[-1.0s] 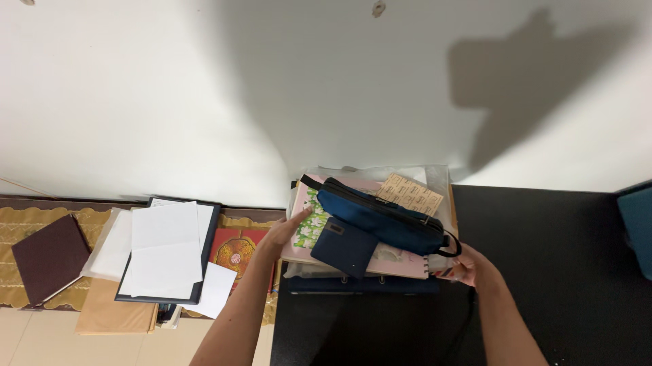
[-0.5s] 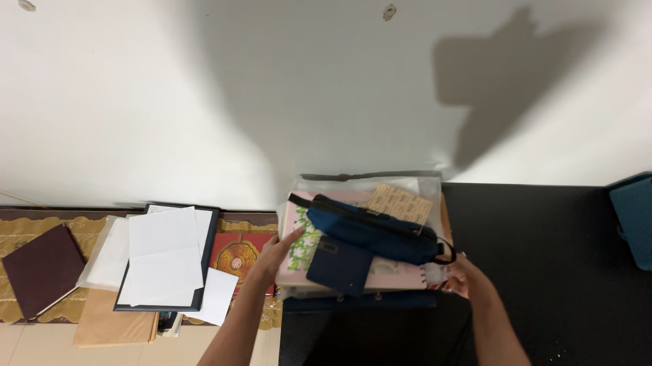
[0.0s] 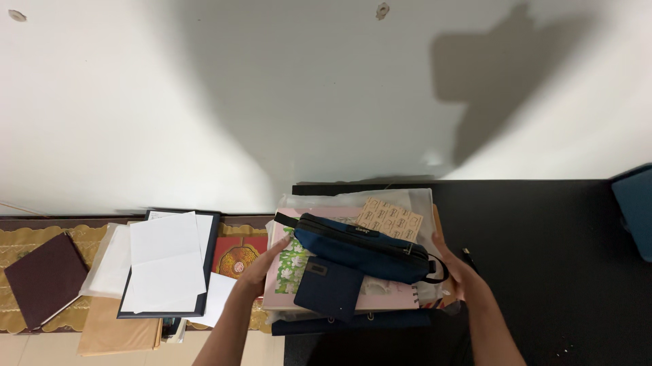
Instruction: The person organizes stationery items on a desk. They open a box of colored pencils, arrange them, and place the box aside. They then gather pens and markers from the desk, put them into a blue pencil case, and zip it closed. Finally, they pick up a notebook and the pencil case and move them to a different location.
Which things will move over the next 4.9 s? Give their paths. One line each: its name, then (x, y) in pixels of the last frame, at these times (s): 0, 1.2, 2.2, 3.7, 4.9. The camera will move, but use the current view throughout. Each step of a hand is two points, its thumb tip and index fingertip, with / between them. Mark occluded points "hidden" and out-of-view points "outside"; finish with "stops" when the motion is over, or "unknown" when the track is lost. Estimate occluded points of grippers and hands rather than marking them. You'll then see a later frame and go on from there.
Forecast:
stack of notebooks and folders with blue pencil case: (354, 260) (363, 276) (288, 297) (20, 343) outside
left hand: (287, 241)/(300, 253) (292, 281)/(289, 263) (193, 342)/(189, 324) outside outside
right hand: (437, 238)/(435, 264) (439, 237)/(424, 259) (362, 276)/(365, 268) (107, 285)/(109, 287) (55, 281)/(70, 293)

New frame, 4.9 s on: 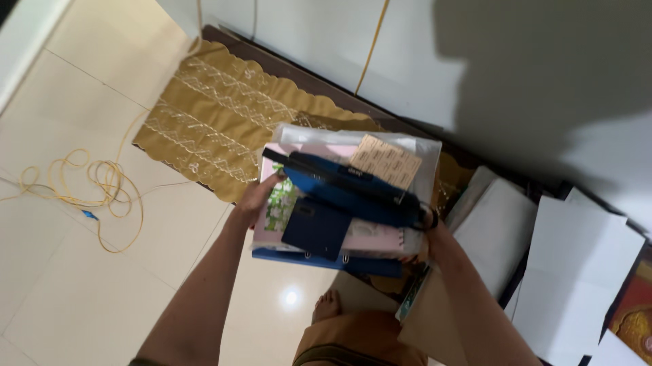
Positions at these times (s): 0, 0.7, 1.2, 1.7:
left hand: (282, 179)/(272, 189) (295, 167)/(258, 158) (340, 174)/(311, 146) (527, 290)/(532, 269)
right hand: (414, 206)/(402, 217) (419, 216)/(435, 218) (451, 236)/(454, 215) (528, 287)/(523, 275)

